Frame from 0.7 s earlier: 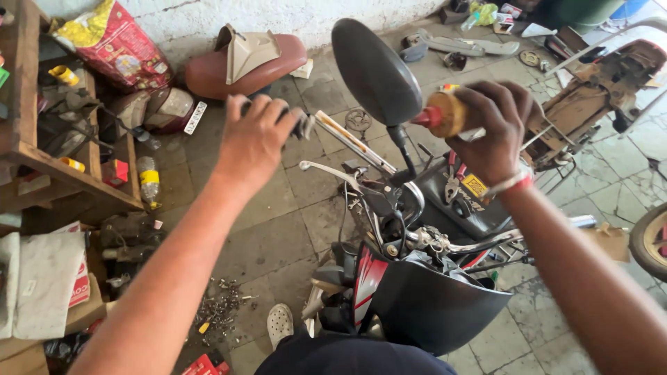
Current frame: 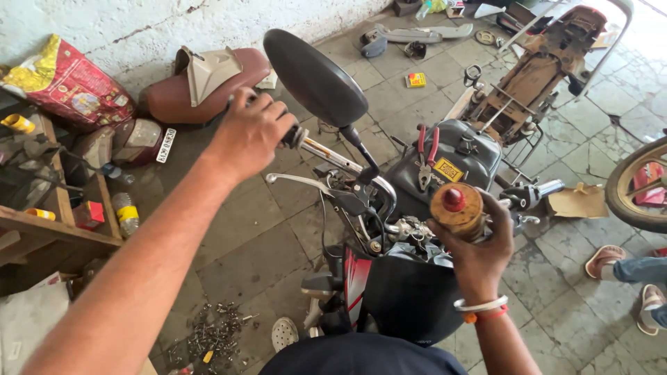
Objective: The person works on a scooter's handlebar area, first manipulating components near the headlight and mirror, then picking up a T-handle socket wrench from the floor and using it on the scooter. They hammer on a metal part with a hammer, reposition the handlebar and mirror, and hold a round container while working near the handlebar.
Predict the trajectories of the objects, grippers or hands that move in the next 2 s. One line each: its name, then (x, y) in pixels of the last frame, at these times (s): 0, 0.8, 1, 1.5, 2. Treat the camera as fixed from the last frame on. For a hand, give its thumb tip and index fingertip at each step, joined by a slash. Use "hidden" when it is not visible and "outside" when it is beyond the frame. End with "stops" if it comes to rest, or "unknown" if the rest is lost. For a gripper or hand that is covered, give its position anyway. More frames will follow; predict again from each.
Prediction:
oil bottle with red nozzle: (456, 209) (441, 209) (442, 210) (445, 209) (447, 207)
black throttle grip: (271, 122) (294, 140) (300, 144) (304, 146) (307, 145)
left hand: (273, 126)/(287, 128) (295, 161)/(305, 150) (303, 137)/(321, 126) (312, 138)/(326, 131) (315, 146)/(317, 146)
right hand: (434, 221)/(480, 195) (417, 220)/(464, 195) (417, 221)/(463, 196) (421, 220)/(467, 197) (421, 217)/(468, 194)

